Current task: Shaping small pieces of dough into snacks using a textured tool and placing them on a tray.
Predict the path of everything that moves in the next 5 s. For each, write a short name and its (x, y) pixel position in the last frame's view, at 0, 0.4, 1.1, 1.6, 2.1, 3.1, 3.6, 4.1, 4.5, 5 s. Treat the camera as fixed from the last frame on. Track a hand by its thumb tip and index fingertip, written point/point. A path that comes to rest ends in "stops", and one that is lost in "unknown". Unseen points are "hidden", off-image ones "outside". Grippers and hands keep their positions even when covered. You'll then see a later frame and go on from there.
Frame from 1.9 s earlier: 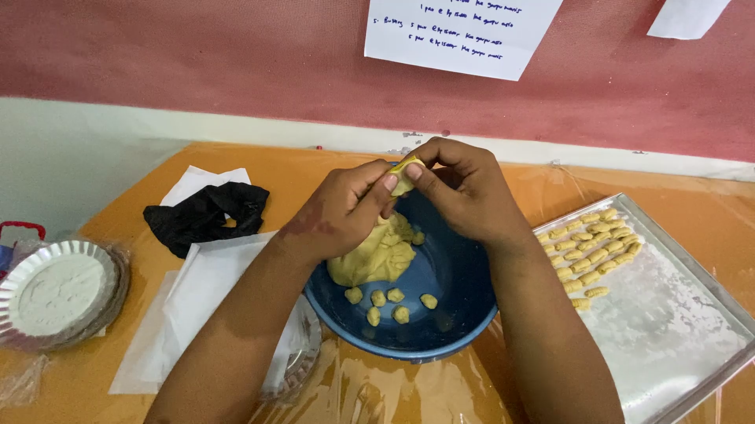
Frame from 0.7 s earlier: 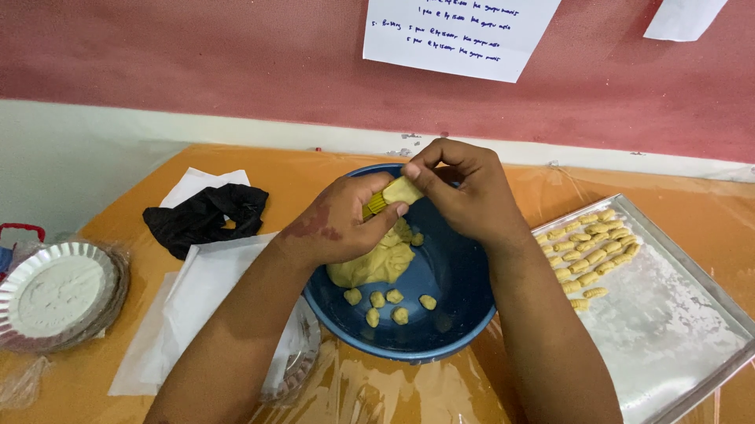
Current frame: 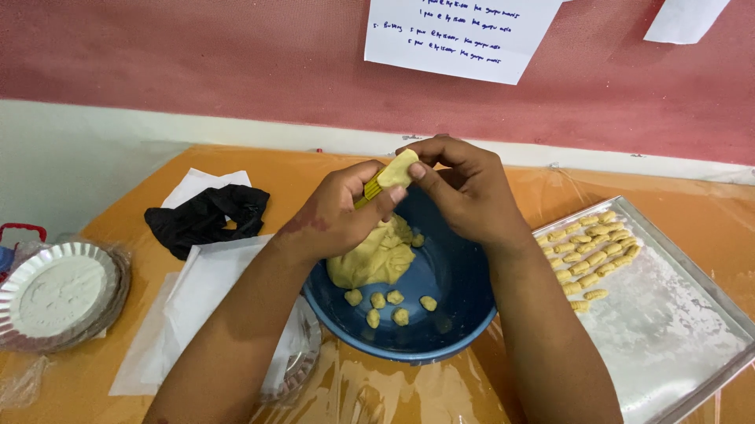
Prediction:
yellow ridged plastic paddle: (373, 188) (374, 181) (379, 175) (381, 183) (386, 179) (382, 181) (387, 176) (374, 185) (377, 182) (376, 189)
small piece of yellow dough: (398, 171) (400, 166) (404, 166) (408, 176) (414, 169) (409, 171) (409, 169) (404, 175) (395, 174) (396, 180)
left hand: (405, 187)/(402, 210) (394, 182)/(391, 212) (390, 171)/(390, 210) (391, 183)/(384, 218) (396, 177)/(384, 214) (388, 178)/(376, 211) (381, 167)/(377, 211) (395, 174)/(381, 208) (382, 174)/(396, 191) (390, 183)/(387, 209)
right hand: (409, 162)/(400, 150) (411, 164)/(400, 143) (408, 165)/(405, 145) (407, 167)/(402, 161) (409, 162)/(406, 151) (412, 164)/(403, 145) (425, 156)/(406, 137) (416, 165)/(402, 158) (417, 163)/(402, 146) (407, 166)/(397, 159)

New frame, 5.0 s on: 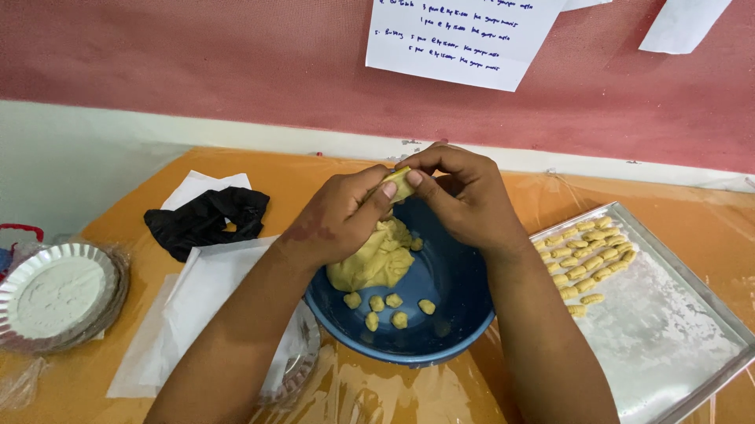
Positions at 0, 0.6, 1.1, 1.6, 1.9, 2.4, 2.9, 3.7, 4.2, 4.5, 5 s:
right hand: (408, 170)/(397, 163) (408, 175)/(397, 162) (418, 167)/(404, 154) (412, 175)/(399, 159) (419, 174)/(402, 160) (409, 171)/(395, 159) (414, 165)/(403, 156) (421, 157)/(408, 148) (426, 156)/(412, 148) (419, 163)/(408, 153) (415, 163)/(403, 156)

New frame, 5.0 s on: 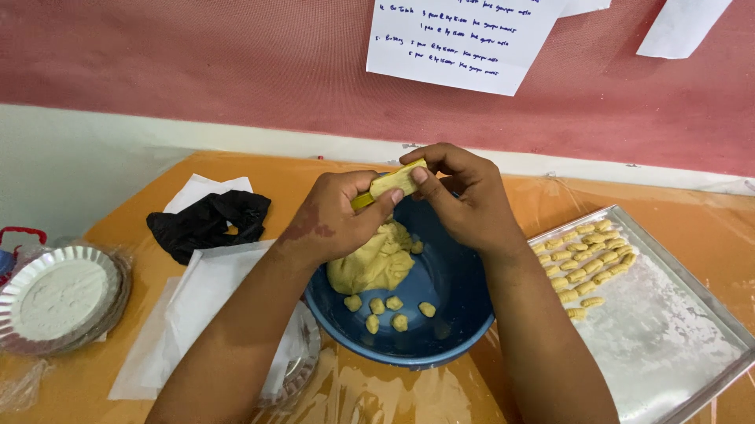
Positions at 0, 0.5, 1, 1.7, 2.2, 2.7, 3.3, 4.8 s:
yellow ridged plastic paddle: (372, 194) (381, 182) (376, 189) (376, 191) (380, 184) (378, 190) (383, 177) (409, 189)
small piece of yellow dough: (399, 180) (403, 172) (402, 176) (406, 177) (402, 169) (402, 169) (405, 159) (423, 159)
left hand: (399, 190)/(384, 219) (388, 174)/(378, 211) (389, 190)/(386, 218) (390, 187)/(388, 212) (384, 180)/(380, 219) (392, 196)/(389, 223) (383, 176)/(389, 202) (399, 208)/(415, 210)
right hand: (415, 167)/(403, 160) (412, 178)/(401, 153) (423, 163)/(411, 153) (441, 149)/(417, 155) (426, 159)/(412, 147) (427, 157)/(416, 142) (420, 166)/(413, 153) (397, 199)/(396, 157)

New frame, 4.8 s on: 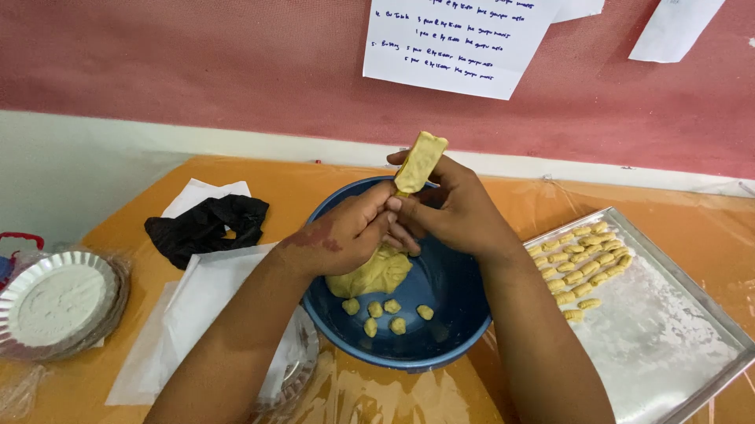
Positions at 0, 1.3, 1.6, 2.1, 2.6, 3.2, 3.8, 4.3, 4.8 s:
small piece of yellow dough: (420, 163) (420, 163) (419, 161) (414, 154) (425, 160) (420, 154) (417, 150) (425, 155) (434, 149)
left hand: (396, 212)/(413, 213) (399, 217)/(420, 211) (398, 222)/(416, 220) (397, 219)/(418, 221) (397, 226)/(416, 223) stops
right hand: (394, 203)/(394, 161) (396, 188)/(424, 115) (418, 170)/(439, 114) (422, 166)/(442, 113) (419, 167)/(435, 122) (419, 165)/(434, 125) (416, 165)/(430, 138) (414, 167)/(427, 140) (436, 154)/(436, 140)

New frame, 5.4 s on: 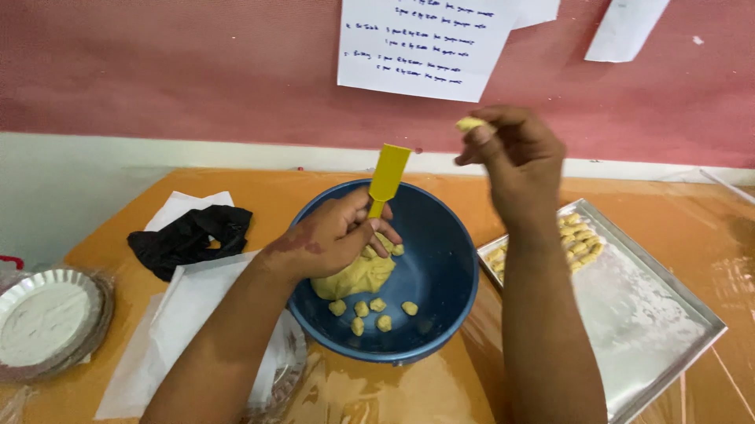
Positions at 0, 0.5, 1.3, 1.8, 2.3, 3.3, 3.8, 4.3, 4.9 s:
yellow ridged plastic paddle: (385, 185) (386, 184) (383, 185) (384, 189) (385, 189) (376, 181) (359, 161) (355, 170) (344, 168)
small piece of yellow dough: (472, 125) (620, 204) (598, 259) (590, 281) (591, 279) (573, 275) stops
small piece of yellow dough: (398, 250) (398, 250) (398, 250) (398, 250) (398, 250) (398, 250) (398, 250) (390, 232) (376, 202)
left hand: (375, 222)/(392, 219) (385, 223)/(389, 221) (383, 225)/(388, 223) (382, 224)/(390, 223) (382, 226)/(391, 221) (380, 221)/(383, 210) (355, 175)/(363, 206) (345, 185)/(358, 182) (333, 187)/(342, 174)
right hand: (477, 126)/(478, 112) (578, 205)/(574, 190) (600, 284)/(600, 278) (589, 288)/(586, 284) (594, 301)/(582, 279) (598, 276)/(603, 253) (410, 250)/(405, 249) (400, 243)/(401, 238) (376, 205)/(356, 197)

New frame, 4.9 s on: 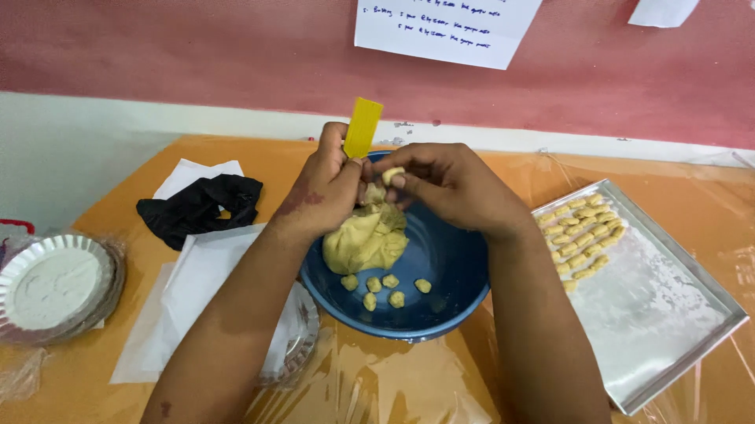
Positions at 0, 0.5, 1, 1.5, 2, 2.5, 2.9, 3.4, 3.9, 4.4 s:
yellow ridged plastic paddle: (359, 139) (376, 156) (372, 175) (367, 172) (367, 179) (368, 178) (366, 173) (370, 178) (365, 177) (364, 173)
small piece of yellow dough: (393, 175) (416, 148) (394, 165) stops
left hand: (347, 159)/(356, 145) (367, 162)/(384, 155) (390, 164)/(390, 175) (387, 163)/(391, 181) (388, 179)/(388, 184) (383, 182)/(387, 182) (383, 169)/(388, 178) (383, 180)/(394, 177) (383, 168)/(389, 188) (379, 165)/(391, 179)
right hand: (392, 179)/(372, 170) (406, 157)/(403, 133) (382, 190)/(388, 146) (398, 164)/(395, 154) (399, 163)/(395, 160) (409, 150)/(398, 159) (401, 161)/(392, 161) (403, 160)/(395, 161) (403, 160)/(394, 165) (403, 168)/(393, 164)

